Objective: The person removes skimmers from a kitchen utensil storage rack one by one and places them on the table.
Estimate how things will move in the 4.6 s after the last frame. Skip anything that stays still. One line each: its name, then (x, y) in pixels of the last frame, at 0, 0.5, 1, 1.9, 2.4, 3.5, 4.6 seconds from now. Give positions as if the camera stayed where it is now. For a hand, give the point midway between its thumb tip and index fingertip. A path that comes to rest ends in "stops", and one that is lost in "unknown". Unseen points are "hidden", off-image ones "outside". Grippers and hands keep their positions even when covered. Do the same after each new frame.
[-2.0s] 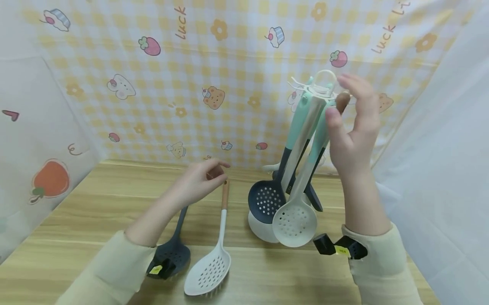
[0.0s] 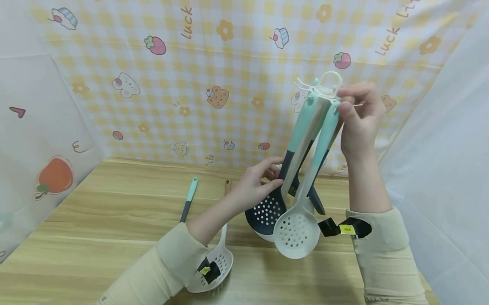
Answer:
dark skimmer with mint handle: (280, 180) (278, 182) (275, 179) (270, 174) (269, 174) (253, 172) (224, 168)
left hand: (282, 173) (281, 173) (277, 171) (273, 169) (271, 168) (253, 164) (221, 158)

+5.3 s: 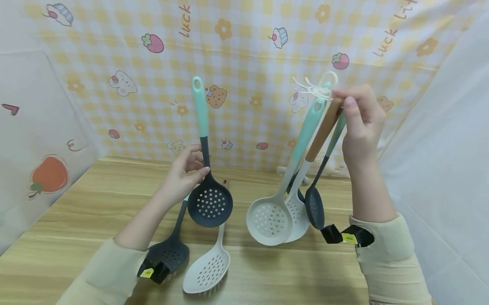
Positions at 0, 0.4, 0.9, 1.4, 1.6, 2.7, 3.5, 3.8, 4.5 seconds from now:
dark skimmer with mint handle: (207, 170) (201, 172) (192, 171) (180, 172) (177, 174) (148, 177) (129, 188) (126, 193) (127, 207)
left hand: (203, 159) (197, 162) (188, 162) (177, 163) (174, 164) (142, 167) (125, 171) (123, 176) (128, 188)
right hand: (342, 95) (338, 94) (333, 93) (336, 82) (332, 81) (325, 97) stops

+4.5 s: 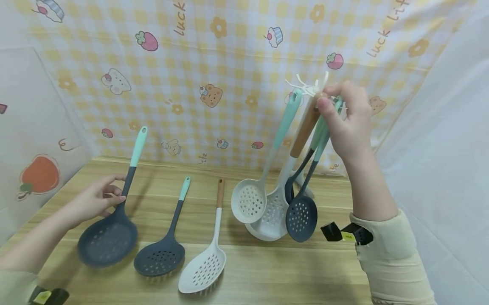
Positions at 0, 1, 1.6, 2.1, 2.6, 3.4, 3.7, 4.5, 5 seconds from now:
dark skimmer with mint handle: (121, 208) (123, 225) (124, 226) (124, 227) (124, 228) (125, 230) (123, 232) (126, 233) (127, 234)
left hand: (122, 188) (128, 206) (129, 208) (132, 209) (135, 211) (133, 215) stops

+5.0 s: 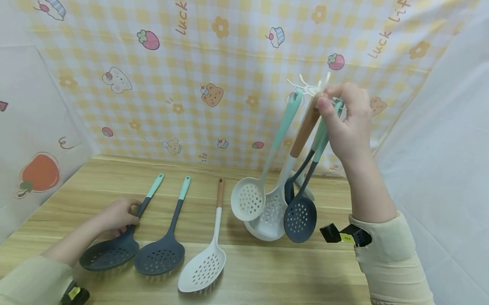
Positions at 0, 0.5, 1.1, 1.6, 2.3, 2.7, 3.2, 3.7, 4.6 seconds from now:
left hand: (133, 215) (135, 203) (149, 186) (166, 173) (194, 165) (205, 165) (224, 158) (239, 153) (261, 156)
right hand: (320, 98) (319, 98) (330, 95) (325, 98) (322, 94) (324, 97) stops

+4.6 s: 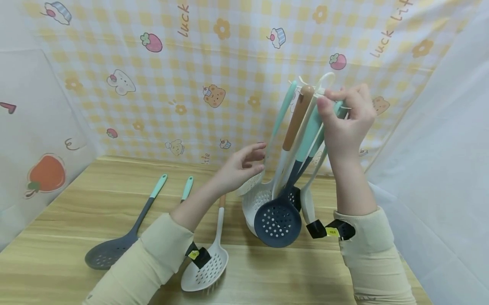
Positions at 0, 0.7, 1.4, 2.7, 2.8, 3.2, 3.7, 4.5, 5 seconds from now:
cream skimmer with mint handle: (266, 155) (263, 159) (255, 157) (219, 166) (216, 168) (205, 174) (187, 177) (161, 185) (145, 190)
left hand: (263, 156) (264, 157) (255, 153) (220, 154) (218, 154) (209, 160) (190, 162) (164, 168) (148, 173)

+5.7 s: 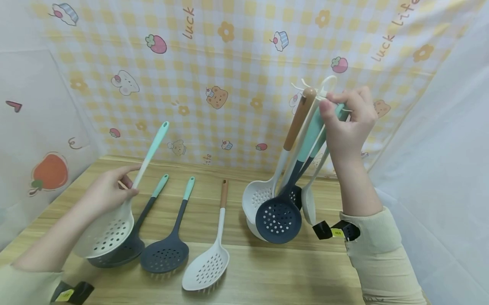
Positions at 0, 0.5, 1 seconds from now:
cream skimmer with mint handle: (131, 197) (116, 197) (107, 200)
left hand: (135, 180) (119, 181) (111, 183)

